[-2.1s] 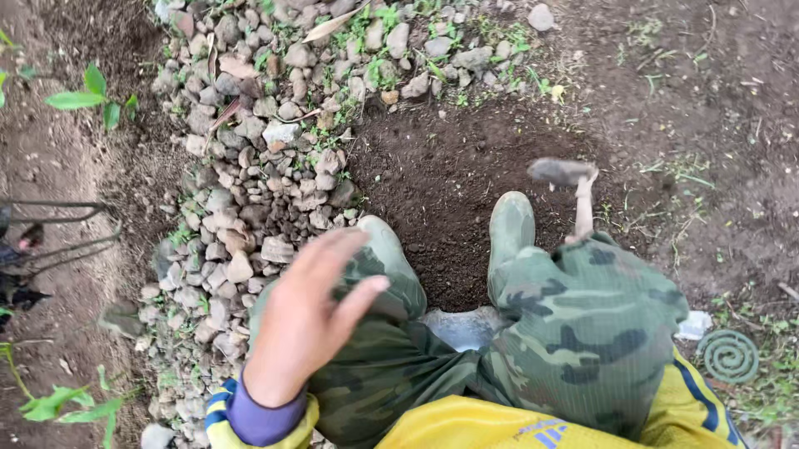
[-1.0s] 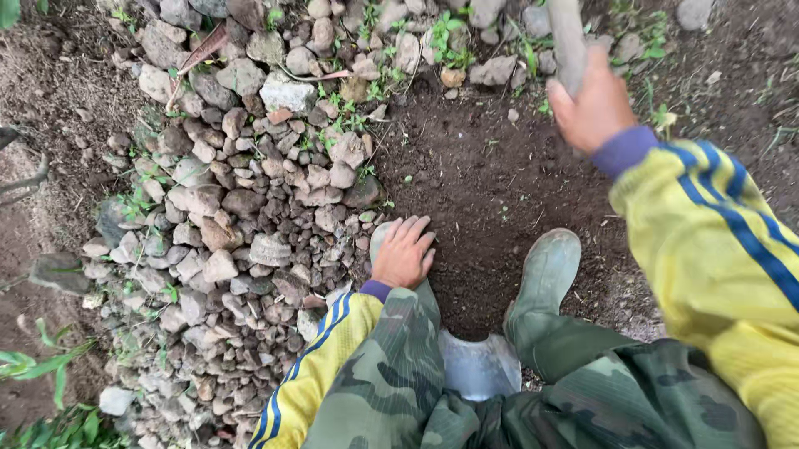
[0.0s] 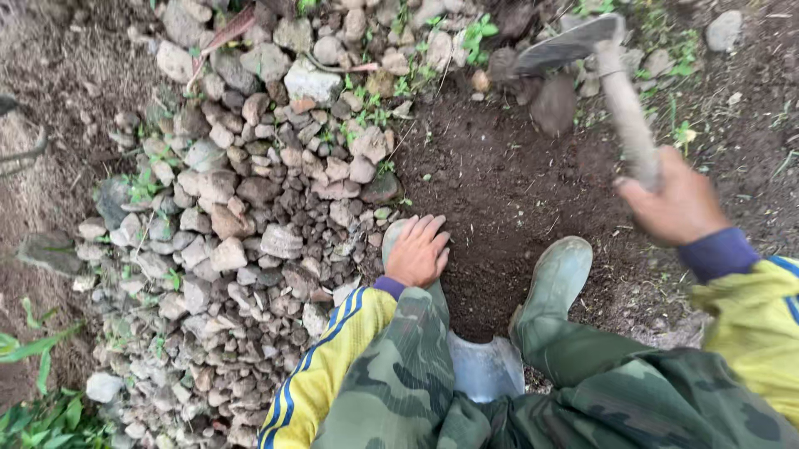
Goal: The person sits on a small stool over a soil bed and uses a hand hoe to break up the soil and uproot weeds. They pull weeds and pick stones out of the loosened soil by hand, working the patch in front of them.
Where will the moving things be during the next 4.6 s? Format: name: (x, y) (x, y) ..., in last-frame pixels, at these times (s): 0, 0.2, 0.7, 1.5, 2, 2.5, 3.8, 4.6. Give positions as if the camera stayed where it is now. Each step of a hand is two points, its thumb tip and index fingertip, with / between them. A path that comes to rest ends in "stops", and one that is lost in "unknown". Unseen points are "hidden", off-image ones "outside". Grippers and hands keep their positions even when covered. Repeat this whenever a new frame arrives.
wooden-handled hand hoe: (618, 90) (648, 47) (531, 84) (563, 65) (535, 131) (531, 90) (504, 141) (632, 130)
flat dark brown stone: (553, 104) (577, 177) (569, 215) stops
small orange-tan stone: (481, 81) (481, 81) (486, 137) (479, 148) (482, 187) (485, 198) stops
right hand: (615, 174)/(640, 158) (599, 112)/(618, 112) (556, 157)/(577, 141) (544, 131)/(571, 113) (556, 200)/(581, 182) (540, 163)/(563, 139) (529, 198)/(544, 173) (606, 197)/(632, 190)

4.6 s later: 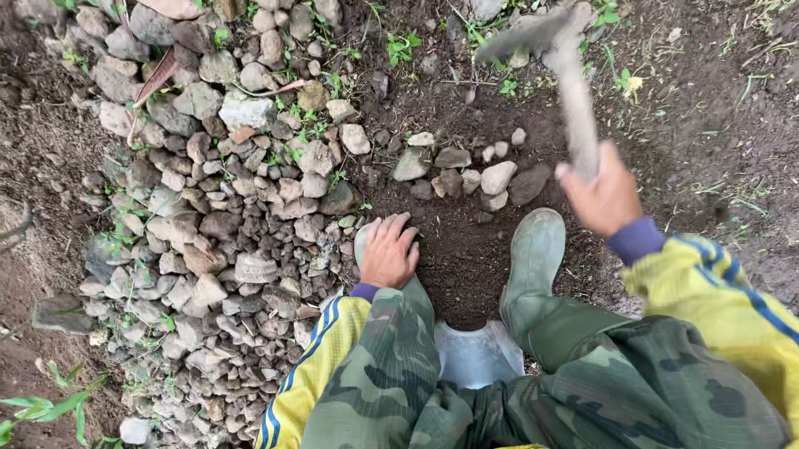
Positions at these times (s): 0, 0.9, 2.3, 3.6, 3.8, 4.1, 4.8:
wooden-handled hand hoe: (573, 90) (551, 14) (627, 97) (551, 181) (638, 87) (541, 143) (562, 104)
blue-grey stone: (487, 6) (487, 6) (487, 6) (487, 6) (487, 6) (487, 6) (474, 55)
right hand: (560, 163)/(587, 150) (534, 65)/(565, 38) (574, 174)/(600, 166) (545, 245)/(561, 239) (581, 164)/(601, 159) (534, 203)/(554, 191) (548, 176)/(571, 166)

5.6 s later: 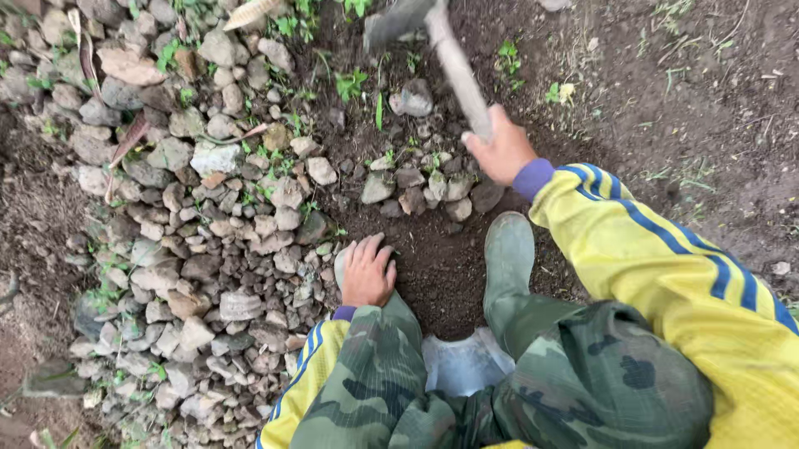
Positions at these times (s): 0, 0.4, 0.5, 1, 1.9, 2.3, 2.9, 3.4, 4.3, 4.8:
wooden-handled hand hoe: (454, 60) (479, 144) (477, 67) (484, 77) (383, 62) (351, 63) (343, 70) (371, 52) (343, 98) (435, 103)
blue-grey stone: (413, 97) (423, 169) stops
right hand: (469, 144)/(488, 126) (498, 202)/(515, 188) (486, 143)/(507, 129) (496, 146)/(520, 131) (418, 120)/(435, 93) (394, 125)/(412, 99) (398, 132)/(412, 104) (414, 133)/(428, 106) (406, 152)/(414, 123) (472, 167)/(491, 140)

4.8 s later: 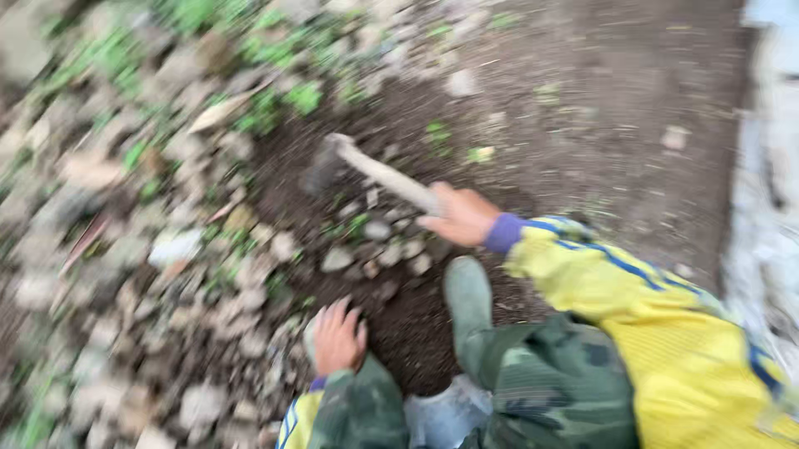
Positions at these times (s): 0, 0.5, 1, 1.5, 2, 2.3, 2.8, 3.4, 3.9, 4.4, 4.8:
wooden-handled hand hoe: (381, 172) (410, 192) (424, 172) (429, 180) (431, 187) (430, 187) (379, 162) (402, 171) (392, 161) (376, 166) (390, 133)
left hand: (364, 324)/(358, 308) (360, 317)/(355, 303) (365, 317)/(357, 302) (285, 222)/(261, 212) (256, 210)/(255, 206) (254, 209)/(252, 205) (333, 233)/(310, 217) (349, 269)/(328, 246) (364, 287)/(339, 259) (364, 311)/(352, 277) (361, 308)/(350, 280)
right hand: (421, 220)/(432, 197) (452, 237)/(457, 218) (447, 226)/(461, 212) (451, 233)/(466, 224) (453, 237)/(465, 226) (452, 238)/(464, 230) (417, 215)/(432, 202) (440, 218)/(454, 200) (438, 211)/(451, 191) (417, 204)/(426, 190) (430, 195)/(442, 178)

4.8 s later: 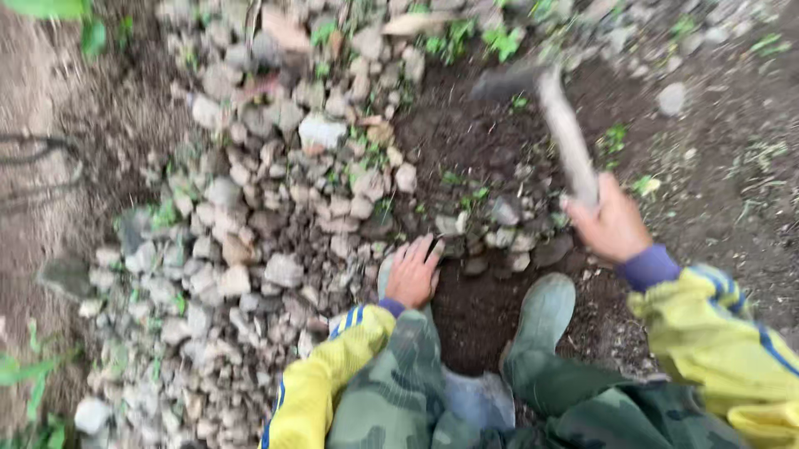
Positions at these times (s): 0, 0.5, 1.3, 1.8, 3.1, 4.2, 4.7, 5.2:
wooden-handled hand hoe: (562, 122) (546, 134) (471, 122) (480, 108) (445, 160) (480, 174) (499, 171) (487, 161)
round yellowish stone: (380, 131) (380, 131) (380, 131) (380, 131) (410, 187) (440, 205) stops
left hand: (437, 271)/(441, 242) (438, 273)/(441, 241) (395, 183)/(373, 163) (381, 191)/(368, 180) (363, 179)/(350, 171) (362, 179)/(347, 168) (365, 181)/(351, 171) (379, 169)/(362, 158)
right hand: (567, 204)/(588, 193) (559, 215)/(583, 201) (490, 199)/(512, 186) (478, 192)/(493, 187) (458, 235)/(477, 226) (470, 244)/(487, 237) (508, 251)/(521, 237) (485, 242)/(502, 226)

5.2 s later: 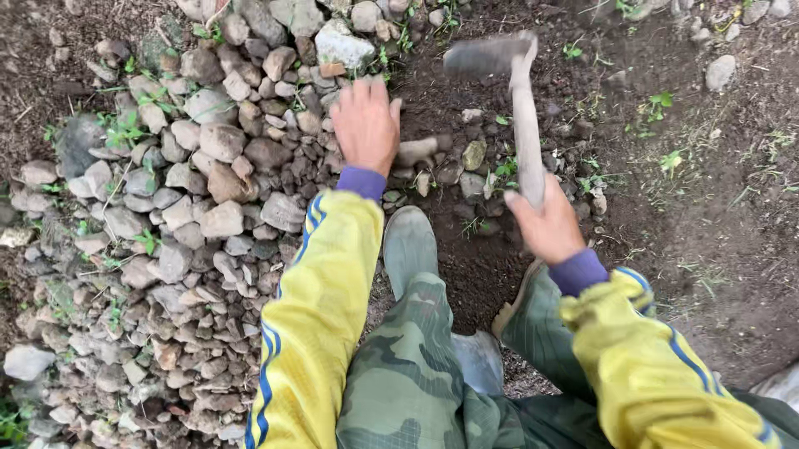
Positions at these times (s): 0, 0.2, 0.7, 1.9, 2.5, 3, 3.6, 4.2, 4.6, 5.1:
wooden-handled hand hoe: (524, 110) (469, 114) (540, 146) (578, 174) (588, 209) (579, 208) (632, 208) (714, 206) (655, 243) (680, 205)
blue-grey stone: (540, 171) (540, 171) (540, 171) (540, 171) (533, 180) (527, 191) stops
left hand: (398, 103)/(380, 87) (383, 71)/(381, 71) (460, 181)/(447, 142) (451, 223)/(458, 207) (447, 219)/(453, 199) (444, 216)/(450, 195) stops
right hand: (508, 199)/(524, 184) (466, 192)/(483, 189) (530, 211)/(547, 210) (560, 234)/(575, 234) (567, 253)/(568, 260) (559, 260)/(566, 262) (597, 240)/(594, 243) (649, 224)/(638, 232) (616, 256)/(604, 260) (630, 221)/(621, 223)

